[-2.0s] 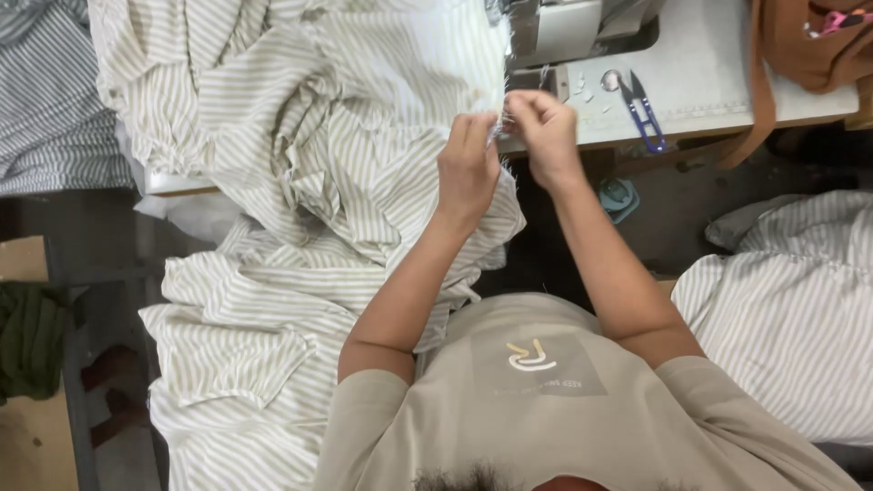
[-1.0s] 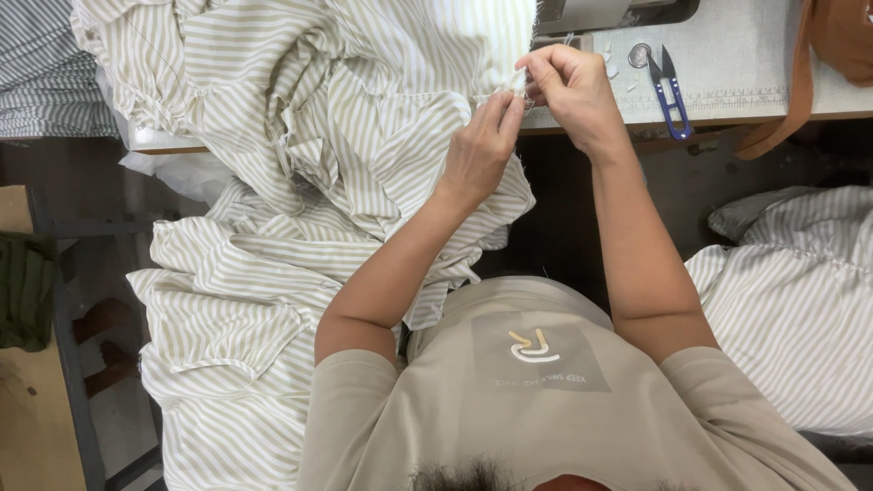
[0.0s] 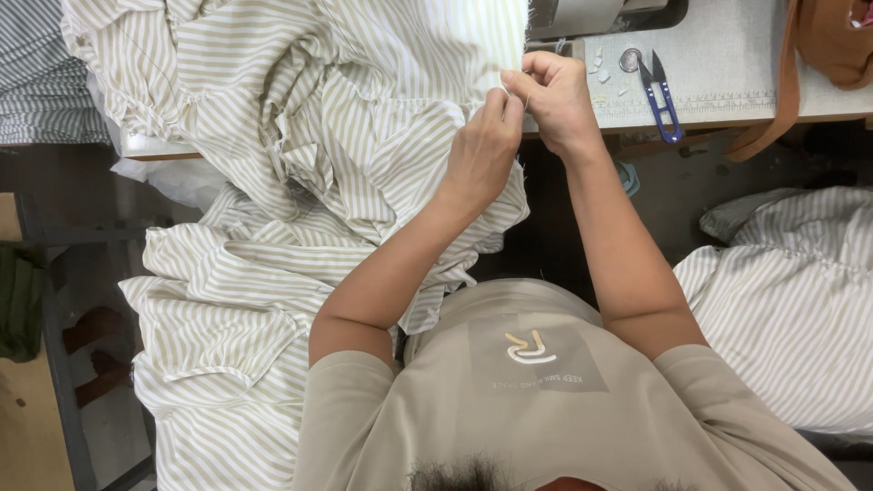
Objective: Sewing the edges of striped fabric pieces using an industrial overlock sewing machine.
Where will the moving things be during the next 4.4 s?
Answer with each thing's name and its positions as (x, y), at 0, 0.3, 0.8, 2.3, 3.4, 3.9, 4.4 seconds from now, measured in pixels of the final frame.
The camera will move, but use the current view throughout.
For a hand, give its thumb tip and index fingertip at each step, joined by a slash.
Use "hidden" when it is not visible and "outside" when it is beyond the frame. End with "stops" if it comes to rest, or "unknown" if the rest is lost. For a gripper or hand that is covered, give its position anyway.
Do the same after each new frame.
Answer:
beige and white striped garment: (390, 101) (388, 100) (386, 95) (401, 66) stops
blue thread snips: (659, 97) (659, 97) (659, 97) (659, 85) (672, 76) stops
left hand: (486, 118)/(508, 122) (487, 120)/(506, 126) (493, 110)/(508, 120) (509, 15)/(526, 52) (500, 32)/(522, 20) (498, 48)/(516, 48) (511, 12)/(525, 40)
right hand: (503, 75)/(524, 93) (505, 73)/(518, 90) (509, 67)/(521, 67) (647, 94)/(676, 68) (503, 80)/(493, 66) (516, 61)/(508, 49) outside/(540, 12)

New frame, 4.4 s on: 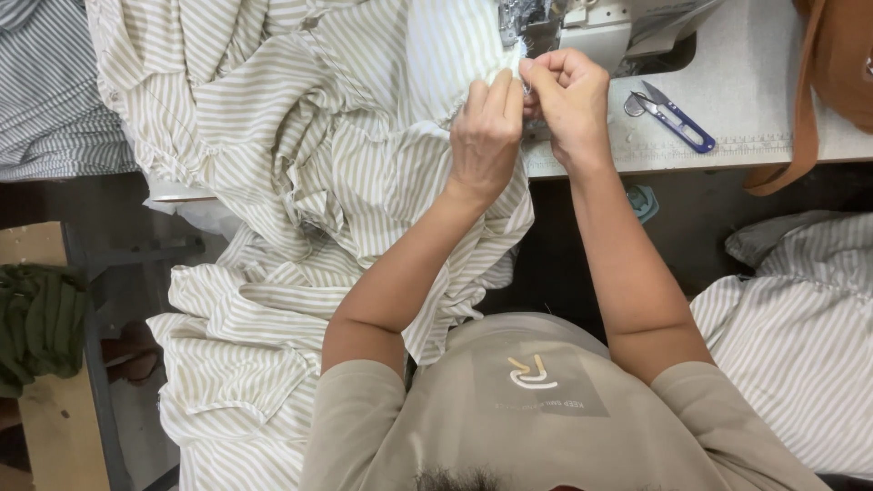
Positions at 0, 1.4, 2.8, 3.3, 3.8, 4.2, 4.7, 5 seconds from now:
left hand: (498, 81)/(513, 106) (499, 60)/(512, 81) (510, 113)/(514, 97) (507, 79)/(511, 73) (504, 73)/(508, 68) (508, 71)/(506, 72) (509, 64)/(510, 70) (504, 67)/(513, 64)
right hand: (523, 61)/(530, 73) (518, 48)/(522, 67) (524, 134)/(512, 137) (523, 105)/(517, 112) (524, 87)/(522, 111) (505, 101)/(521, 126) (498, 101)/(505, 125) (495, 103)/(504, 123)

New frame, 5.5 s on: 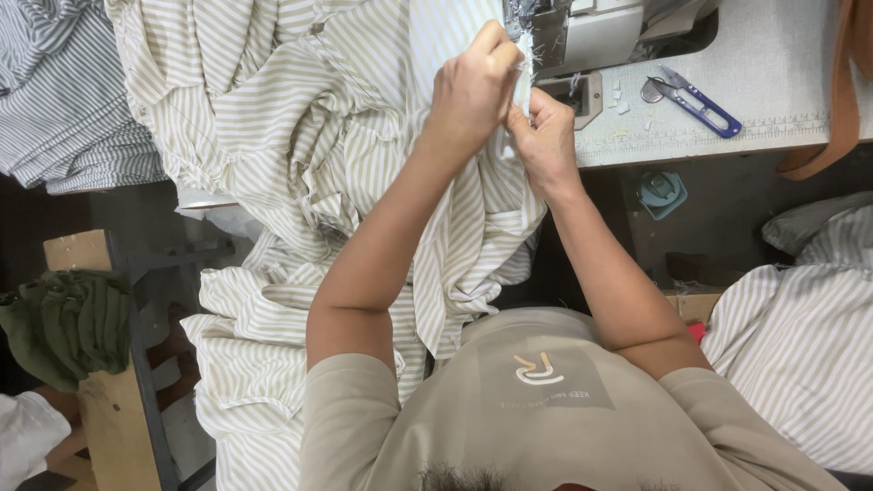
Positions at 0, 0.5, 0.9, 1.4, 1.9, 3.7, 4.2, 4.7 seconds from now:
beige and white striped garment: (401, 131) (401, 133) (396, 127) (395, 132) (398, 125) (390, 118) (392, 115) (385, 121)
blue thread snips: (697, 104) (697, 104) (697, 104) (697, 104) (679, 105) (590, 32) hidden hidden
left hand: (516, 56)/(506, 65) (497, 78)/(510, 86) (489, 74)/(508, 84) (503, 55)/(512, 57) (512, 67)/(514, 82) (497, 35)/(529, 48) (508, 27)/(535, 35) (506, 29)/(530, 44)
right hand: (502, 99)/(509, 124) (513, 113)/(522, 140) (511, 111)/(528, 142) (510, 104)/(522, 137) (684, 111)/(691, 100) (587, 33)/(600, 22) (599, 5)/(611, 11) outside

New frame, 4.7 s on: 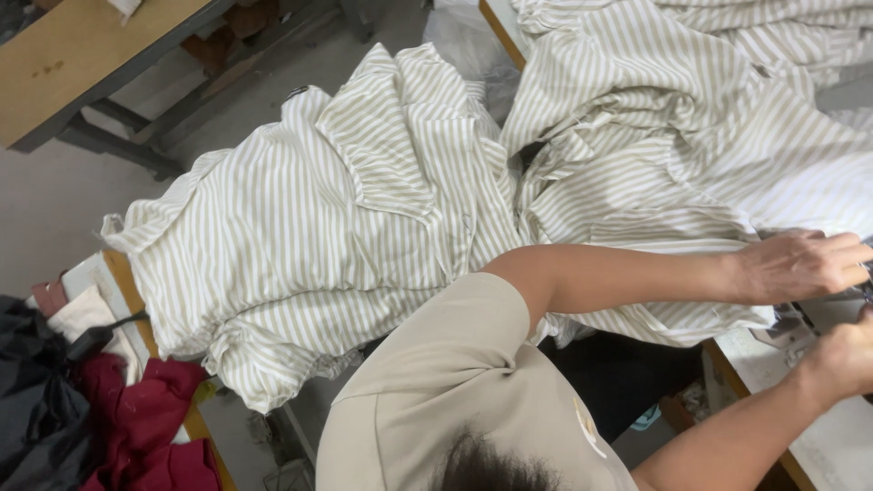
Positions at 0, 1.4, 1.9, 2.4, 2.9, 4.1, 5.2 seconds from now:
beige and white striped garment: (679, 170) (729, 174) (728, 187) (734, 195) (722, 188) (737, 194) (740, 188)
blue thread snips: hidden outside (827, 390) (816, 400) stops
left hand: (843, 249)/(841, 275) (849, 241)/(844, 267) (837, 242)/(843, 261) (842, 249)/(852, 267) (862, 250)/(862, 265) (858, 258)/(868, 261) (847, 245)/(848, 250)
right hand: outside/(859, 320) outside (840, 407)/(856, 397) outside (859, 302)/outside (799, 279)/(789, 294) (781, 268)/(771, 290)

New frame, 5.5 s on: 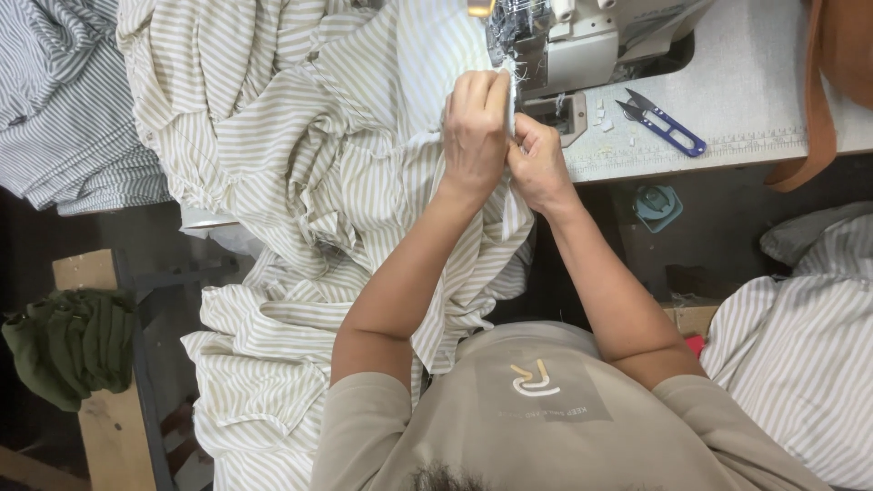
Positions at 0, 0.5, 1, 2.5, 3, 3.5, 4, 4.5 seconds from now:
left hand: (495, 88)/(504, 84) (494, 84)/(499, 75) (485, 74)/(492, 66) (496, 88)/(488, 90) (494, 78)/(487, 101) (495, 104)/(503, 111) (489, 92)/(508, 106) (474, 156)/(476, 143)
right hand: (507, 142)/(514, 152) (500, 139)/(502, 153) (499, 133)/(496, 147) (507, 136)/(516, 154) (510, 142)/(526, 157) (510, 152)/(493, 151) (502, 149)/(493, 149) (507, 175)/(506, 183)

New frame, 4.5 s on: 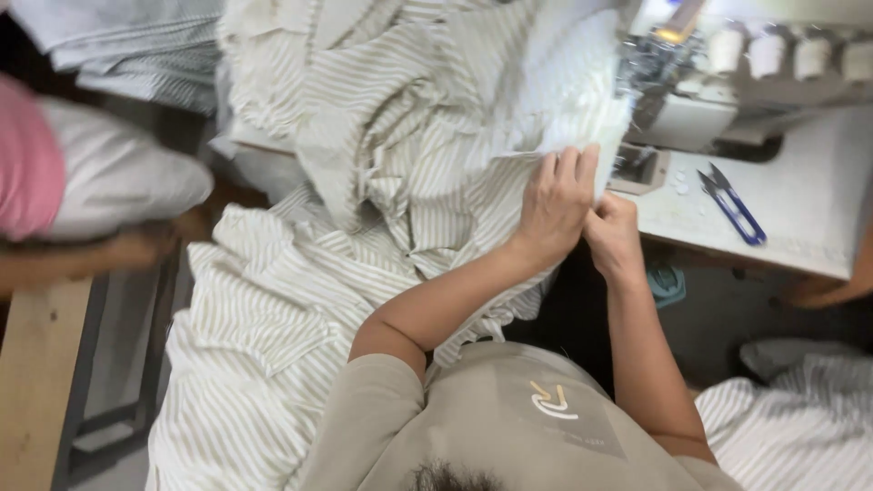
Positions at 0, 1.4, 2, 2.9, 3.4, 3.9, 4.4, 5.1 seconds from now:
left hand: (580, 167)/(588, 156) (391, 73)/(390, 79) (438, 119)/(435, 117) (436, 119)/(434, 118) (436, 118)/(434, 116) (433, 121)/(435, 118) (427, 123)/(432, 124) (427, 128)/(432, 125)
right hand: (576, 200)/(572, 208) (559, 289)/(561, 308) (594, 268)/(595, 263) (589, 280)/(626, 266) (591, 279)/(635, 269) (596, 275)/(637, 268) (579, 265)/(636, 262) (600, 264)/(612, 274)

